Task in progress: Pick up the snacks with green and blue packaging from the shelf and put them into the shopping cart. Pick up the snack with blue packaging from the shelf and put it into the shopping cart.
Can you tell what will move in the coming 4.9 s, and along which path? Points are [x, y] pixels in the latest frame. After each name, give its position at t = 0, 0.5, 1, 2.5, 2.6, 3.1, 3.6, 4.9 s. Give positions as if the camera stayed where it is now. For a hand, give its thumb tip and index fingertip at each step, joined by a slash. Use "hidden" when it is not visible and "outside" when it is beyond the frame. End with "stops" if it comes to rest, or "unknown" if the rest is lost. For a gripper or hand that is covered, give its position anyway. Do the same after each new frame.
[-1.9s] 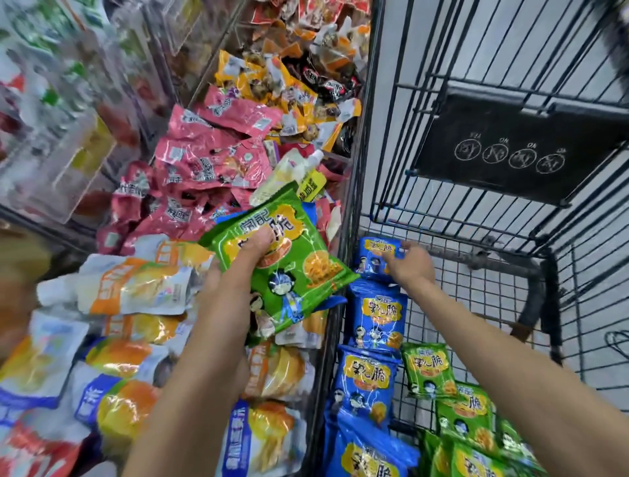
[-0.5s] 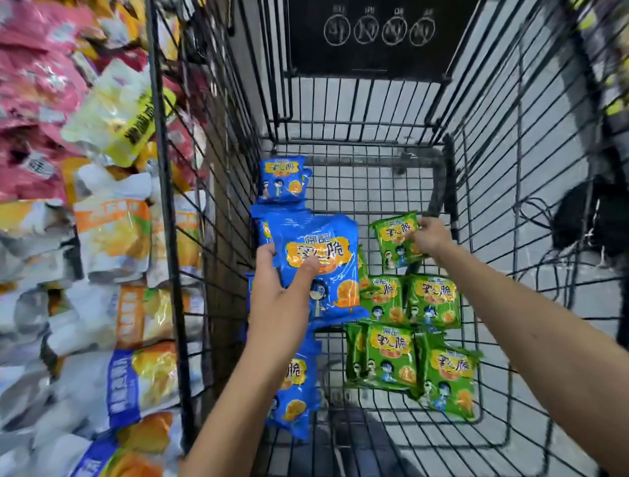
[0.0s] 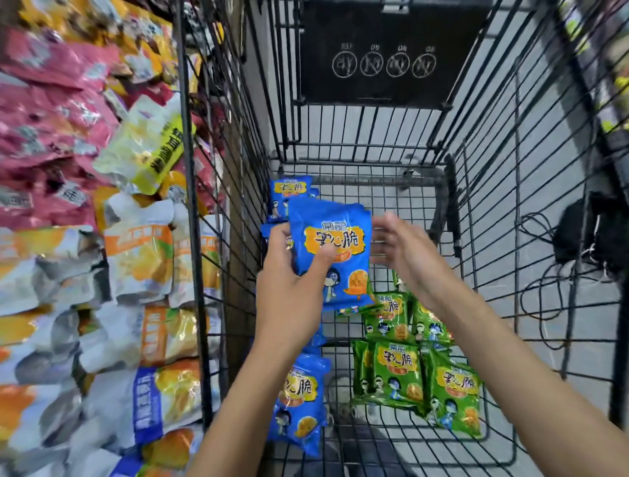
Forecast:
blue snack packet: [332, 251] [302, 156] [284, 189] [338, 457] [338, 457] hidden hidden hidden
left hand: [331, 239]/[320, 231] [228, 171]/[164, 117] [219, 176]/[182, 156] outside outside unknown
right hand: [373, 212]/[357, 222] [309, 164]/[311, 162] [297, 192]/[310, 189] outside outside unknown

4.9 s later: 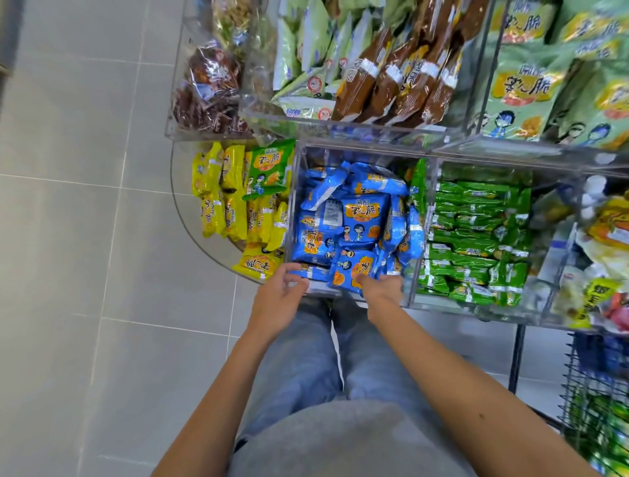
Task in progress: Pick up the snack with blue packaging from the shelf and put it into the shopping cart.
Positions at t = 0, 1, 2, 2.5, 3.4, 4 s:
blue snack packet: [354, 268] [270, 259] [266, 240] hidden hidden hidden
blue snack packet: [325, 187] [322, 185] [307, 245] [265, 256] [254, 246] hidden
blue snack packet: [324, 215] [324, 215] [324, 215] [324, 215] [331, 204] [271, 260]
left hand: [305, 277]/[303, 265] [254, 243]/[266, 246] [274, 222]/[297, 228] [270, 254]/[269, 246] [260, 246]/[256, 239] [269, 257]/[268, 241]
right hand: [357, 272]/[375, 277] [311, 171]/[332, 189] [305, 237]/[301, 213] [329, 219]/[335, 222] [327, 210]/[329, 199] [282, 243]/[281, 233]

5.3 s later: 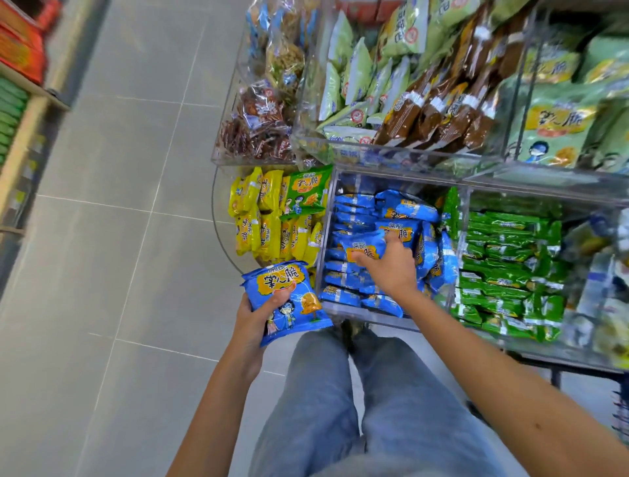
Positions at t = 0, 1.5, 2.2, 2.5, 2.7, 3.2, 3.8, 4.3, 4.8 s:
blue snack packet: [285, 298] outside outside outside outside outside outside outside outside
blue snack packet: [360, 248] outside outside outside outside outside outside stops
left hand: [290, 294]/[283, 280] outside outside outside outside outside outside outside outside
right hand: [352, 249]/[381, 236] outside outside outside outside outside outside outside outside

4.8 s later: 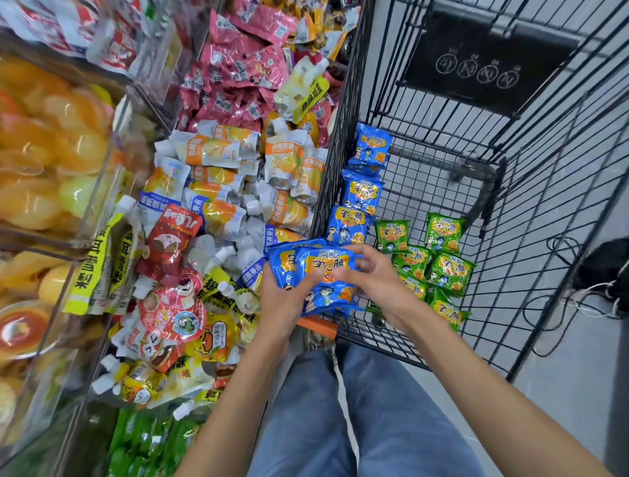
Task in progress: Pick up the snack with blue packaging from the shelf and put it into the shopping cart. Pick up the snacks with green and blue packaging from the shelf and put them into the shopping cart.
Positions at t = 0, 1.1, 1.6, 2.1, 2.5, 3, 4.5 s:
blue snack packet: [286, 267] [305, 260] [387, 177] [357, 178] [361, 180] [357, 180] [357, 234]
blue snack packet: [329, 275] [347, 225] stops
left hand: [318, 267]/[295, 254] [299, 256]/[294, 247] [334, 183]/[315, 163] [333, 186]/[316, 165] [334, 189]/[319, 167] [333, 191]/[321, 176] [259, 419]/[256, 400]
right hand: [329, 269]/[336, 250] [365, 215]/[366, 218] [391, 182]/[400, 184] [360, 176]/[371, 178] [363, 182]/[371, 185] [351, 187]/[368, 192] [373, 407]/[370, 381]

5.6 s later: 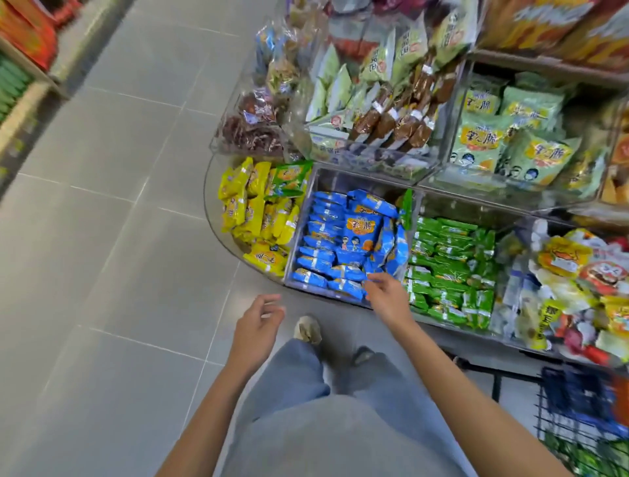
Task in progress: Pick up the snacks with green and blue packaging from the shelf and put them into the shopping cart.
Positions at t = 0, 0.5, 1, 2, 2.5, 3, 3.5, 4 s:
blue snack packet: [360, 232] [355, 225] [340, 224] [310, 213] hidden hidden hidden hidden
blue snack packet: [374, 204] [374, 204] [374, 204] [370, 196] [331, 234] [298, 238] [312, 224] [308, 221]
blue snack packet: hidden hidden hidden hidden [370, 195] [359, 202] [350, 222] [332, 236]
left hand: [283, 309]/[284, 299] [291, 270]/[292, 264] [307, 238]/[307, 231] [309, 213]/[306, 210] [337, 222]/[329, 226] [301, 230]/[294, 227] [322, 211]/[319, 216] [331, 232]/[332, 240]
right hand: [364, 282]/[364, 279] [340, 229]/[381, 224] [337, 225]/[356, 224] [364, 206]/[365, 187] [347, 211]/[344, 210] [349, 219]/[355, 205] [350, 210]/[352, 206] [370, 228]/[381, 230]

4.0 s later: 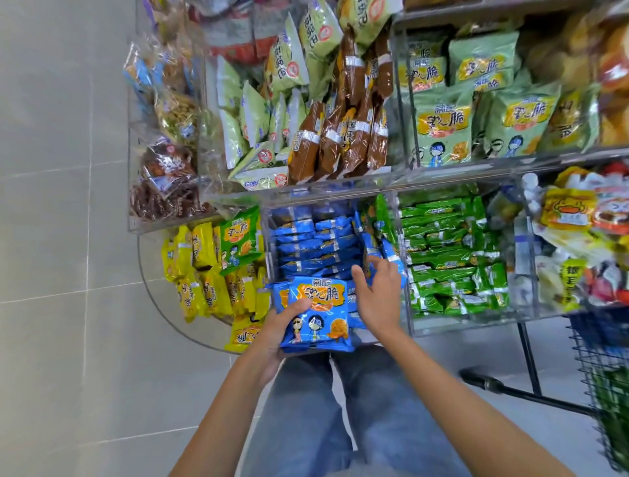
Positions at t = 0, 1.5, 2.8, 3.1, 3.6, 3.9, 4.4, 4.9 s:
blue snack packet: [371, 254] [326, 301] hidden hidden hidden hidden hidden hidden
blue snack packet: [393, 259] [393, 259] [315, 291] [309, 290] [304, 279] [287, 293] [284, 318] [442, 388]
green snack packet: [384, 218] [384, 218] [384, 218] [384, 218] [384, 218] [364, 216] [406, 332] outside
left hand: [314, 305]/[317, 300] [339, 303]/[322, 287] [299, 293]/[318, 283] [286, 285]/[319, 271] [282, 270]/[308, 261] [264, 289]/[293, 273] [245, 324]/[295, 312] [496, 433]/[488, 413]
right hand: [354, 264]/[366, 257] [364, 270]/[346, 274] [318, 260]/[314, 260] [314, 260]/[309, 258] [364, 236]/[391, 210] [364, 234]/[381, 217] [407, 335]/[414, 316] outside

